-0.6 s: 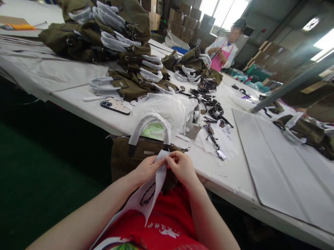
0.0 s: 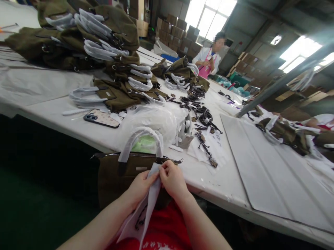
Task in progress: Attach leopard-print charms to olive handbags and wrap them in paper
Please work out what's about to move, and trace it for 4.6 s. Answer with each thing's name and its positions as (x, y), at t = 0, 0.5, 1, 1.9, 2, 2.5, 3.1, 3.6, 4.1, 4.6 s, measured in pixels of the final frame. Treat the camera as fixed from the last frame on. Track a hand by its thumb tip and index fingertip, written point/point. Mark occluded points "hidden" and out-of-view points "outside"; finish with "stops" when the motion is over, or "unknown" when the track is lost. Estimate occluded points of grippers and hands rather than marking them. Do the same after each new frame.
olive handbag with white-wrapped handles: (130, 177) (134, 170) (134, 169) (133, 166) (131, 166) (132, 166) (138, 165) stops
white wrapping paper: (145, 207) (144, 189) (143, 190) (147, 185) (145, 185) (144, 188) (133, 193) (145, 173) (146, 170) (135, 191)
left hand: (162, 172)/(161, 178) (163, 165)/(160, 173) (162, 165)/(159, 172) (163, 164)/(162, 171) (163, 164)/(162, 171) (162, 169)/(161, 171) (151, 180)/(146, 180) (132, 185)/(136, 169) (136, 187)/(140, 178) (139, 176)/(140, 186)
right hand: (161, 168)/(161, 171) (190, 132)/(188, 135) (191, 140)/(189, 144) (175, 154)/(175, 158) (165, 159)/(166, 165) (157, 163)/(166, 173) (145, 179)/(147, 188) (141, 173)/(142, 182) (142, 173)/(142, 180) (143, 171)/(146, 179)

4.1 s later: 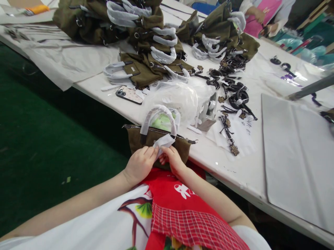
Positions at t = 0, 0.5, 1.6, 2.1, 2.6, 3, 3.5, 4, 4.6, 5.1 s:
white wrapping paper: (163, 144) (154, 158) (158, 154) (155, 155) (155, 156) (155, 157) (158, 158) (158, 157) (159, 158) (153, 159)
left hand: (155, 156)/(158, 150) (157, 148)/(158, 155) (166, 149)/(164, 155) (162, 150)/(161, 157) (162, 152)/(161, 158) (164, 151)/(163, 158) (165, 154)/(164, 159) (165, 155)/(165, 159) (165, 156)/(164, 160) (153, 164)/(155, 158)
right hand: (160, 146)/(160, 151) (161, 145)/(163, 151) (154, 170)/(153, 169) (213, 119)/(212, 118) (213, 117)/(211, 119) (211, 123)/(210, 127) (169, 153)/(171, 157) (165, 151)/(167, 157) (164, 150)/(171, 156) (153, 166)/(155, 170)

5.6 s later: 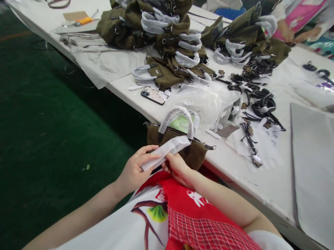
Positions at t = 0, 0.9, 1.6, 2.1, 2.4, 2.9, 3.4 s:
white wrapping paper: (164, 151) (167, 154) (167, 154) (169, 154) (170, 154) stops
left hand: (155, 164)/(162, 158) (162, 164)/(160, 165) (162, 164)/(161, 166) unknown
right hand: (161, 151)/(162, 159) (171, 155)/(170, 165) (193, 146)/(194, 155) (235, 119)/(232, 123) (236, 126)/(233, 129) (216, 141)/(214, 144) (166, 165)/(169, 173)

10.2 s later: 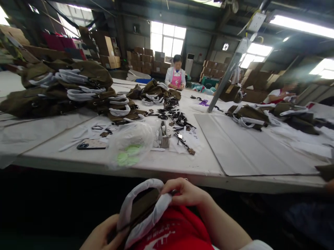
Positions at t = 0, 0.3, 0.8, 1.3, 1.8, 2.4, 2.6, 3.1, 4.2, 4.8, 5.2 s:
olive handbag with white-wrapped handles: (142, 210) (131, 229) (126, 224) (131, 197) (126, 198) (113, 211) (119, 208) (120, 209) (115, 214) (125, 210) (130, 203)
left hand: (129, 229)/(132, 223) (125, 221)/(126, 221) (112, 208)/(111, 209) (118, 194)/(119, 196) (117, 184)/(117, 185) (109, 179)/(110, 182) (107, 191)/(107, 194) (100, 208)/(103, 209) (105, 199)/(107, 201) (112, 196)/(115, 196) (114, 199)/(115, 200)
right hand: (167, 204)/(159, 198) (148, 229)/(151, 231) outside (122, 213)/(126, 217) (132, 189)/(133, 191) (115, 206)/(116, 209) (114, 216)/(117, 216) (122, 155)/(123, 155) (113, 207)/(113, 212) (129, 202)/(127, 203) (115, 221)/(114, 226)

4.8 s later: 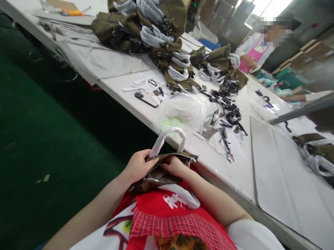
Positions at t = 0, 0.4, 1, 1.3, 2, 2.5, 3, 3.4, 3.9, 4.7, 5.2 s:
olive handbag with white-wrapped handles: (159, 172) (166, 171) (166, 167) (168, 167) (189, 194) (201, 178) (201, 179) (195, 169) (195, 169) (195, 169) (200, 174)
left hand: (158, 159)/(157, 158) (157, 161)/(156, 161) (157, 170)/(163, 163) (160, 173)/(163, 167) (197, 178)/(197, 183) (204, 162)/(202, 164) (205, 164)/(203, 168) (200, 146)/(199, 150) (199, 145)/(198, 146) (193, 151)/(192, 153) (196, 155)/(196, 154)
right hand: (161, 166)/(159, 165) (151, 176)/(148, 177) (154, 168)/(161, 177) (157, 168)/(166, 177) (199, 174)/(189, 169) (201, 162)/(196, 167) (205, 169)/(202, 171) (207, 152)/(204, 152) (206, 153)/(203, 155) (217, 143)/(211, 144) (216, 148)/(218, 150)

